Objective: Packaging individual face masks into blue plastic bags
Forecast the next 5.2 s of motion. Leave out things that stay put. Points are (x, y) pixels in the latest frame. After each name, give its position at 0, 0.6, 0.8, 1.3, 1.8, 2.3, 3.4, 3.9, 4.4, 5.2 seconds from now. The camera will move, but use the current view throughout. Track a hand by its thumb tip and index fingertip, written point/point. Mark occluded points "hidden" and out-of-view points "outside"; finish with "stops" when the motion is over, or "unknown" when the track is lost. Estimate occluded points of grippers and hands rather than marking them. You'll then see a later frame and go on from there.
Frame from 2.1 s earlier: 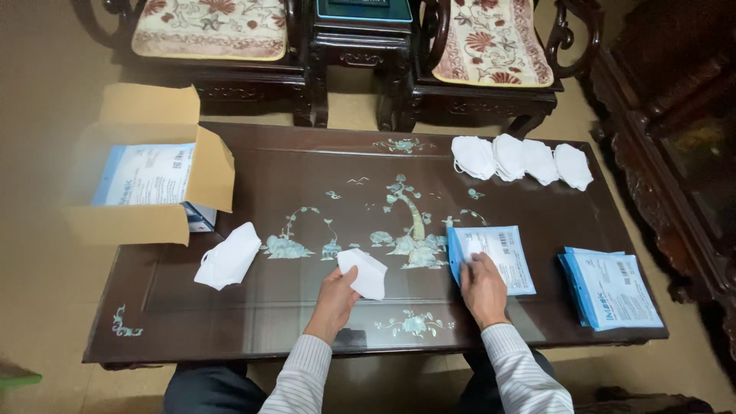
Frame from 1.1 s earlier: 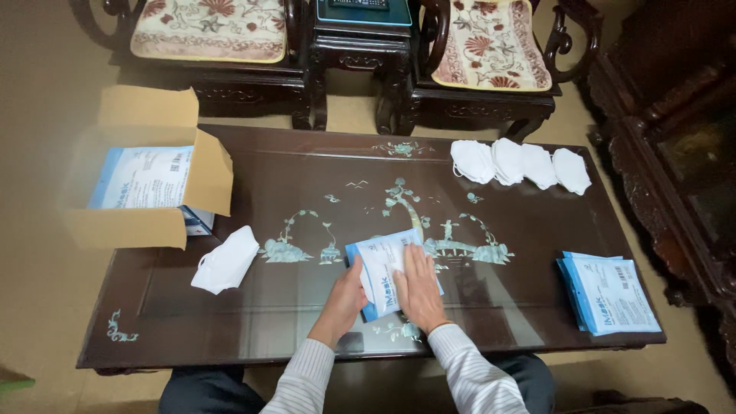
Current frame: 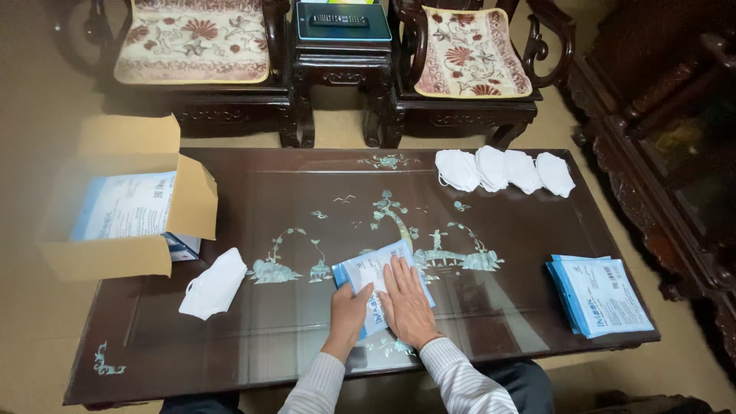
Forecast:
blue plastic mask bag: (383, 287) (381, 288) (386, 286) (469, 271) stops
white folded face mask: (215, 283) (215, 283) (215, 283) (215, 283) (218, 278) (218, 277) (363, 274) (355, 271) (356, 270) (355, 287)
left hand: (371, 285)/(368, 293) (348, 281)/(339, 285) (314, 291)/(313, 282) (319, 289)/(320, 284) (222, 296)/(196, 289) (221, 296)/(203, 291) (348, 277)/(350, 278) (354, 284)/(355, 282) (352, 287)/(354, 286) (354, 278)/(351, 276)
right hand: (380, 294)/(385, 265) (374, 294)/(379, 265) (379, 290)/(381, 268) (462, 275)/(465, 254) (459, 275)/(466, 255) (458, 275)/(466, 254) (449, 276)/(459, 256) (362, 282)/(361, 286) (366, 289)/(366, 294) (371, 280)/(374, 276)

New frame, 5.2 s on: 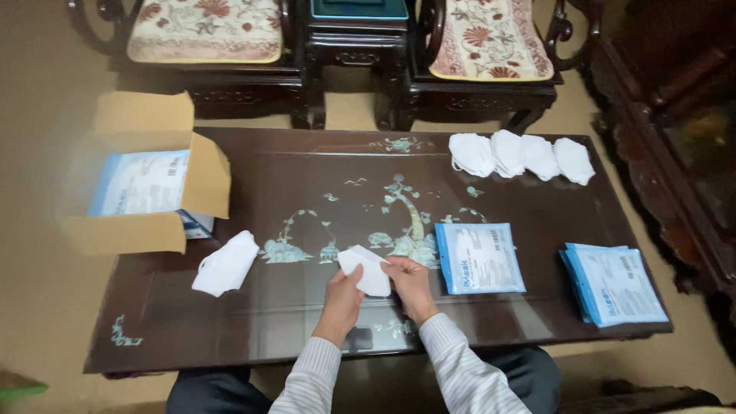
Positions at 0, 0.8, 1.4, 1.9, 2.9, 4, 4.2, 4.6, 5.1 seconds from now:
blue plastic mask bag: (480, 258) (479, 260) (398, 266) (390, 268) (392, 268) (438, 259) (477, 258) (483, 259) (483, 259)
left hand: (365, 262)/(362, 260) (364, 265)/(369, 264) (361, 266)/(368, 271) (387, 241)/(390, 250) (381, 267)/(379, 277) (337, 269)/(339, 262) (339, 269)/(341, 262) (264, 263)/(259, 256) (239, 276)/(210, 264)
right hand: (381, 264)/(385, 260) (456, 262)/(459, 262) (377, 280)/(383, 286) (395, 269)/(405, 241) (390, 276)/(394, 245) (432, 264)/(438, 242) (468, 263)/(475, 243) (477, 263)/(485, 242) (475, 264)/(484, 243)

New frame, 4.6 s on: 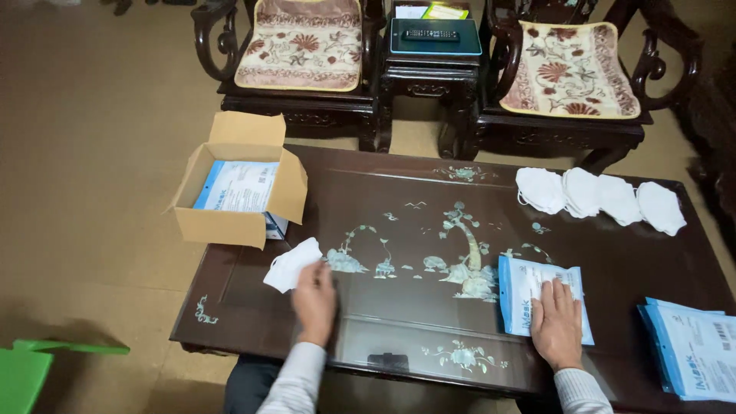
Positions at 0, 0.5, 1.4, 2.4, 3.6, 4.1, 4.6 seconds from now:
blue plastic mask bag: (544, 299) (544, 299) (544, 299) (544, 299) (542, 301) (528, 300) (451, 298)
white folded face mask: (293, 263) (298, 261) (429, 284) (420, 281) (422, 294) (430, 299) (418, 294)
left hand: (326, 270)/(323, 262) (302, 278)/(279, 263) (416, 287)/(414, 287) (416, 294)/(417, 292) (420, 287)/(418, 285) (422, 289)/(425, 289) (418, 292)/(414, 305)
right hand: (536, 302)/(547, 283) (534, 304)/(546, 283) (533, 301)/(559, 281) (429, 295)/(429, 297) (504, 301)/(529, 289) (501, 302)/(505, 304) (425, 315)/(433, 316)

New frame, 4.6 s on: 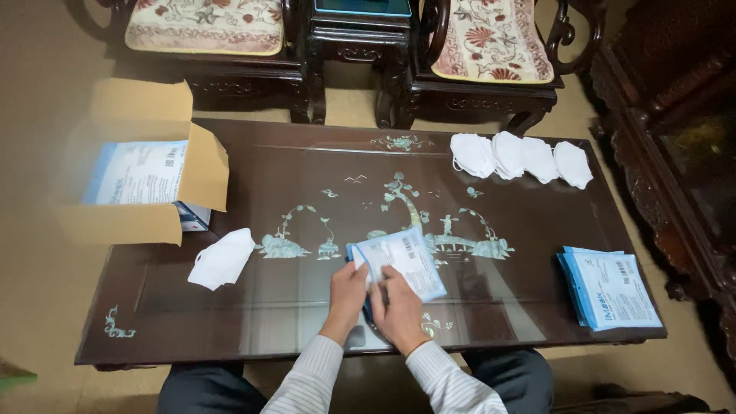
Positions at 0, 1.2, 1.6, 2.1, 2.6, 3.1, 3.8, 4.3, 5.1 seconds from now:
blue plastic mask bag: (398, 268) (397, 267) (400, 269) (396, 276) (454, 263) (499, 265) stops
white folded face mask: (223, 259) (223, 259) (223, 259) (223, 259) (223, 259) (223, 259) (233, 250) (252, 254) (367, 250)
left hand: (365, 266)/(362, 279) (390, 265)/(379, 263) (384, 265)/(376, 275) (342, 262)/(344, 258) unknown
right hand: (374, 288)/(382, 288) (394, 273)/(402, 246) (395, 274)/(402, 244) (387, 282)/(394, 255) (465, 267)/(465, 251) (493, 264)/(501, 247) (494, 264)/(502, 246) (492, 267)/(501, 248) (371, 262)/(369, 265)

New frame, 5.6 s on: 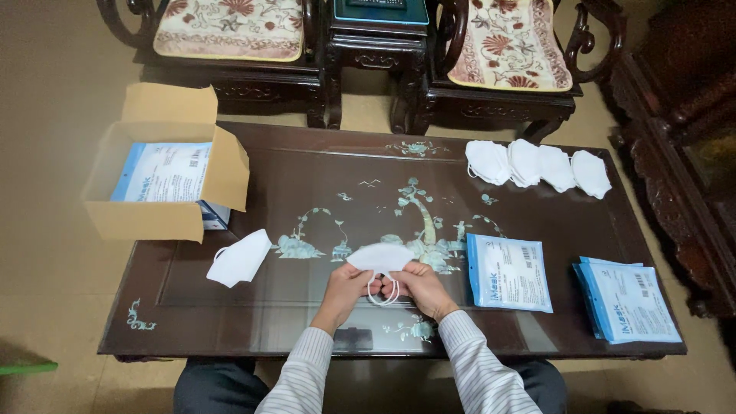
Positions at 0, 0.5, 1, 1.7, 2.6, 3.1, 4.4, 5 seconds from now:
blue plastic mask bag: (508, 273) (508, 273) (510, 273) (418, 263) (404, 267) (404, 269) (506, 268) (505, 271)
white folded face mask: (381, 258) (373, 269) (374, 270) (381, 273) hidden hidden hidden hidden
left hand: (373, 273)/(374, 266) (376, 259)/(371, 259) (374, 261)/(373, 260) (380, 266)/(380, 267) (401, 269)/(392, 266) (392, 270)/(387, 272) (353, 261)/(355, 258) (246, 272)/(219, 263)
right hand: (387, 272)/(384, 271) (391, 263)/(394, 260) (474, 274)/(493, 265) (401, 272)/(404, 275) (406, 273)/(415, 245) (402, 273)/(410, 247) (500, 274)/(507, 251) (498, 271)/(510, 251)

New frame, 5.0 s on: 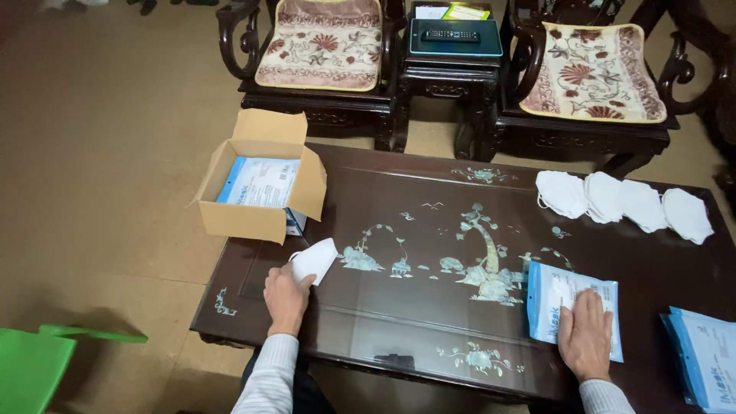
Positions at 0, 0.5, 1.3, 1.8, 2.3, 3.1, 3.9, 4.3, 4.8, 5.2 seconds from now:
blue plastic mask bag: (574, 310) (574, 310) (574, 310) (574, 310) (574, 310) (574, 311) (470, 295) stops
white folded face mask: (314, 261) (345, 258) (436, 282) (439, 279) (433, 291) (435, 294) (427, 288) hidden hidden hidden
left hand: (313, 278)/(291, 266) (337, 269)/(336, 265) (435, 290)/(436, 291) (439, 296)/(435, 296) (419, 275)/(431, 278) (434, 286)/(431, 285) (427, 286)/(425, 292) (442, 269)/(460, 286) (470, 298)/(461, 298) (464, 291)/(456, 294)
right hand: (565, 311)/(581, 292) (561, 314)/(589, 296) (446, 296)/(444, 300) (447, 296)/(446, 298) (450, 293)/(453, 289) (542, 307)/(549, 307) (440, 305)/(444, 307) (477, 297)/(487, 274) (471, 301)/(479, 275) (466, 303)/(473, 277)

